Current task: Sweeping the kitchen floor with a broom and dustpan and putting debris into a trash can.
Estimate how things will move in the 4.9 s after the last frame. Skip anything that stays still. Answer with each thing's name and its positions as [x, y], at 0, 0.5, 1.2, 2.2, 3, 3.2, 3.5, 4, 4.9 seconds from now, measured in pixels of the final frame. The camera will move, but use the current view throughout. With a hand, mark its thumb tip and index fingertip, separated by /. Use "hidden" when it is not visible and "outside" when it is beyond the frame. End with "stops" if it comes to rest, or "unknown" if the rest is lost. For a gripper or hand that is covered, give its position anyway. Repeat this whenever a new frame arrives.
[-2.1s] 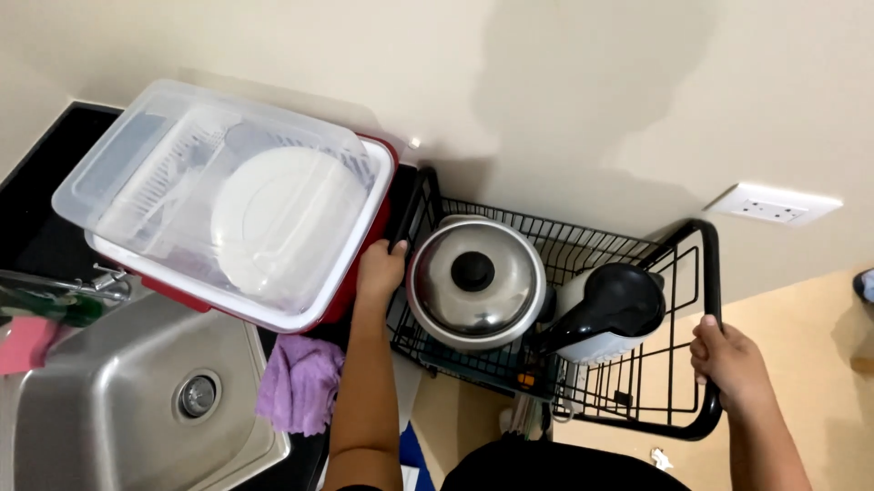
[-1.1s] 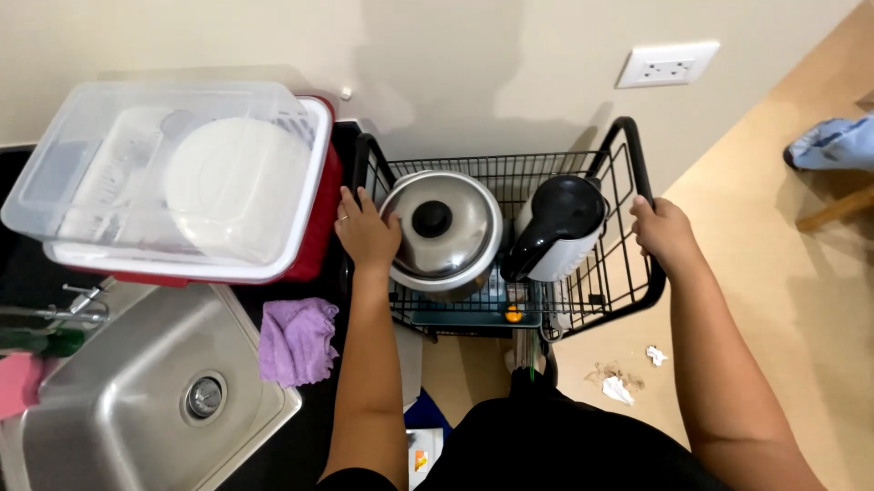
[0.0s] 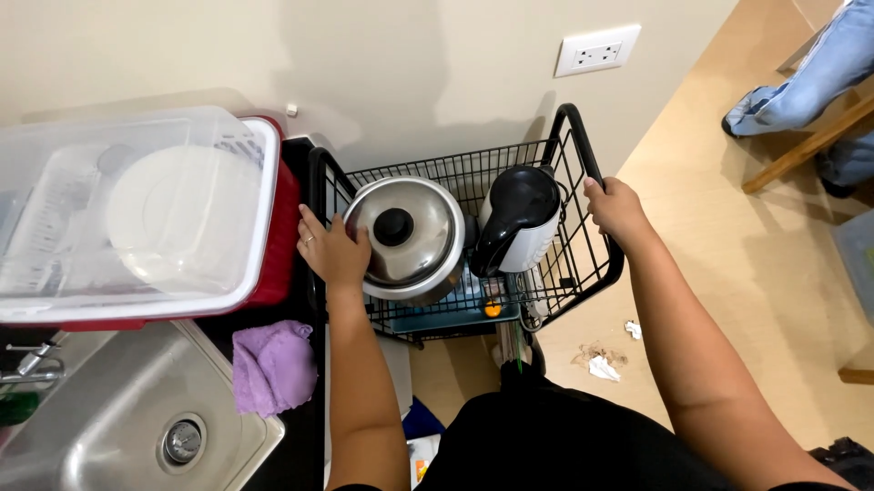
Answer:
left hand: [363, 229]/[338, 217] [320, 259]/[304, 262] [310, 265]/[307, 282] [314, 267]/[311, 278] [313, 261]/[321, 277] [314, 254]/[326, 274] [312, 253]/[322, 275] [304, 259]/[312, 279] [310, 265]/[311, 279]

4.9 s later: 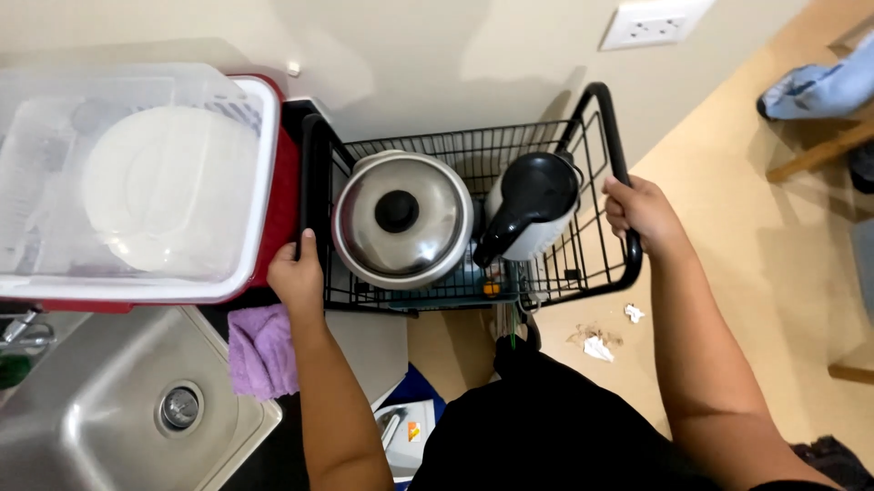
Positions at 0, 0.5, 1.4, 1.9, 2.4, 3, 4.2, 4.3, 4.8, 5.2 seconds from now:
black wire kitchen cart: [464, 218] [459, 210] [431, 272] stops
white long-handled dustpan: [407, 434] [407, 434] [407, 434] [407, 434] [407, 434] [386, 428] [427, 408] [443, 408] [530, 408] [543, 418]
left hand: [308, 236]/[309, 249] [393, 282]/[398, 278] [474, 463]/[474, 455] outside outside outside/[297, 460] outside outside outside outside
right hand: [608, 178]/[607, 191] [599, 248]/[644, 209] [571, 466]/[596, 426] outside/[518, 482] outside outside outside outside outside outside

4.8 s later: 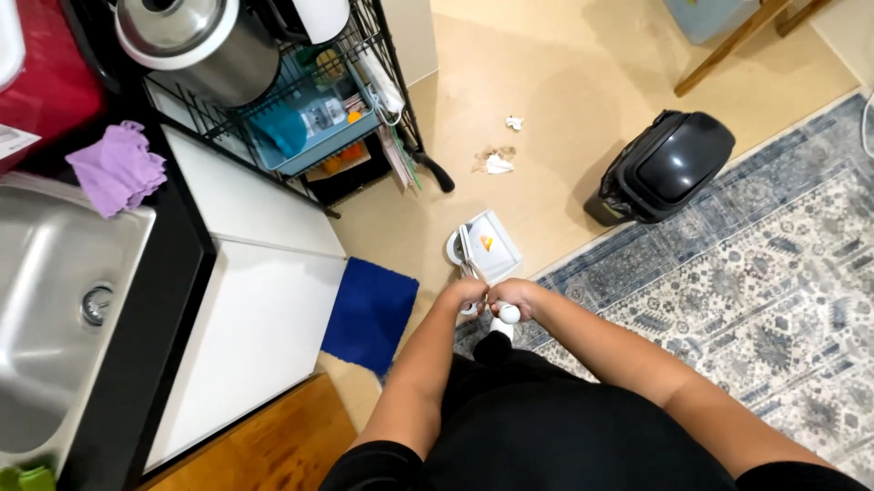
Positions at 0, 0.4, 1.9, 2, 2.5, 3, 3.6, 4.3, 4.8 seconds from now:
broom with wooden handle: [483, 281] [501, 274] [539, 262] [535, 260] [556, 250] [555, 196] [572, 102] [576, 142] [595, 188]
white long-handled dustpan: [485, 247] [499, 244] [501, 248] [495, 243] [479, 246] [486, 250] [502, 207] [534, 181] [532, 194]
left hand: [489, 296]/[488, 300] [497, 285]/[487, 288] [499, 285]/[497, 286] [502, 276]/[503, 277] [493, 272]/[500, 278] [496, 257]/[504, 264] [535, 216]/[538, 224] [575, 196]/[580, 203] [567, 199]/[572, 206]
right hand: [490, 301]/[491, 300] [504, 293]/[504, 293] [555, 278]/[566, 284] [551, 275]/[561, 281] [587, 272]/[585, 267] [588, 230]/[579, 225] [599, 142]/[600, 134] [597, 186]/[591, 183] [647, 219]/[632, 215]

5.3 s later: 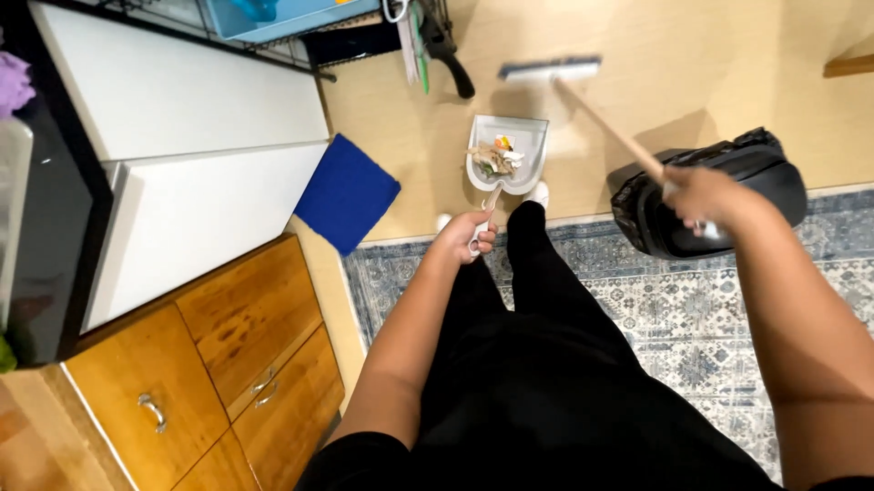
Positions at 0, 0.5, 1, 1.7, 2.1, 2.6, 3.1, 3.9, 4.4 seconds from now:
broom with wooden handle: [621, 139] [547, 166] [528, 247] [485, 255] [503, 273] [588, 64] outside [624, 57] [563, 111]
white long-handled dustpan: [505, 153] [488, 162] [450, 196] [451, 198] [453, 199] [517, 151] [535, 93] [535, 93] [514, 102]
left hand: [487, 211]/[491, 220] [479, 219]/[478, 224] [418, 242]/[416, 251] [428, 246]/[430, 251] [419, 241]/[421, 245] [508, 193]/[509, 203] [562, 149]/[569, 160] [568, 147]/[573, 153] [546, 145]/[553, 151]
right hand: [671, 196]/[665, 176] [548, 241]/[556, 225] [562, 313]/[564, 293] [480, 309]/[485, 296] [530, 330]/[532, 310] [595, 144]/[603, 123] [585, 36]/[579, 30] [683, 97]/[670, 87] [611, 170]/[607, 146]

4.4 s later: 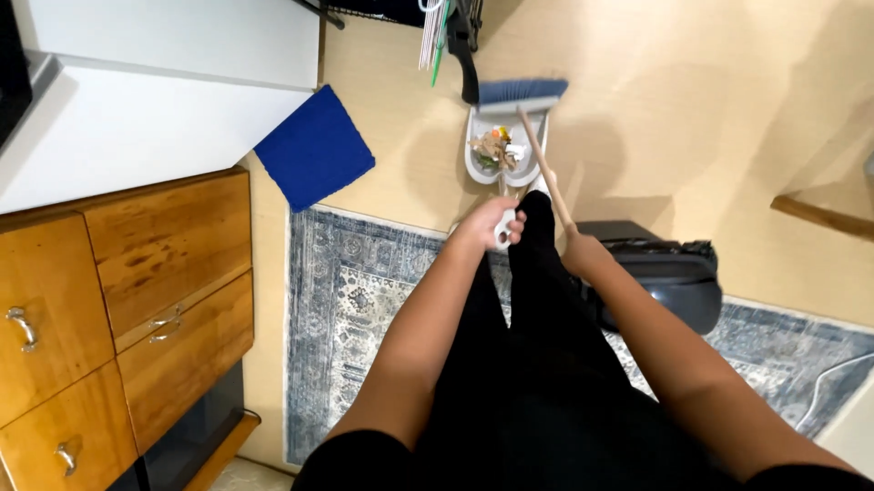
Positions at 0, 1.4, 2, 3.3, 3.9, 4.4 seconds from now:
broom with wooden handle: [546, 175] [469, 166] [472, 176] [450, 244] [492, 250] [510, 253]
white long-handled dustpan: [504, 147] [443, 178] [439, 158] [425, 196] [469, 190] [473, 193]
left hand: [515, 202]/[519, 211] [436, 229]/[440, 241] [424, 226]/[431, 238] [394, 254]/[398, 263] [417, 254]/[416, 258] [435, 265]/[420, 254]
right hand: [562, 252]/[570, 225] [491, 228]/[500, 209] [493, 247]/[503, 227] [479, 297]/[485, 282] [473, 317]/[490, 303] [498, 295]/[501, 285]

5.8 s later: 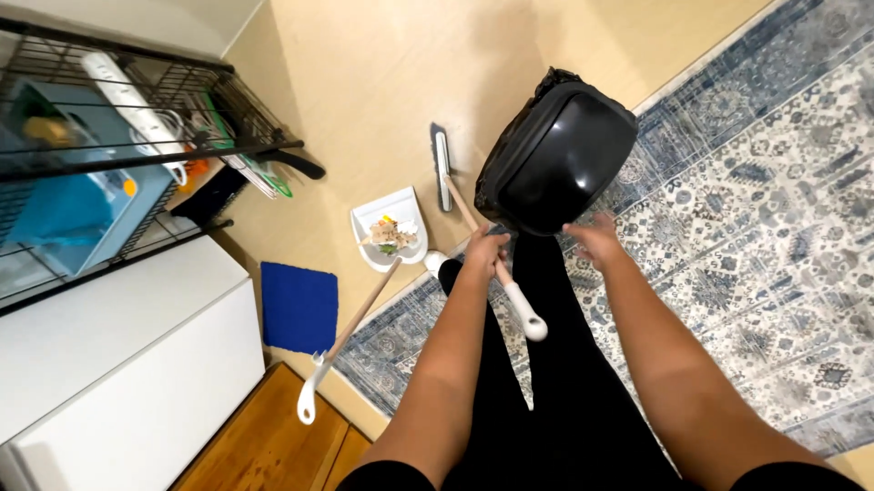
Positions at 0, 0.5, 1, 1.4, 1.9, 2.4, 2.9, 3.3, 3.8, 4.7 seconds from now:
broom with wooden handle: [483, 243] [513, 247] [489, 252] [471, 274] [421, 289] [368, 220] [331, 118] [308, 63] [294, 55] [338, 134]
black lidded trash can: [557, 154] [557, 154] [553, 145] [533, 157] [470, 150] [332, 85] outside outside outside [52, 29]
left hand: [509, 235]/[487, 226] [525, 210]/[504, 211] [493, 217]/[485, 216] [469, 247]/[463, 234] [411, 260]/[411, 247] [355, 194]/[353, 191] [311, 103]/[306, 103] [280, 55]/[284, 67] [264, 48]/[271, 66] [353, 113]/[339, 110]
right hand: [563, 226]/[598, 218] [543, 219]/[569, 210] [599, 172]/[572, 180] [589, 146]/[574, 175] [508, 117]/[515, 142] [342, 28]/[366, 61] outside outside outside [277, 147]/[317, 156]

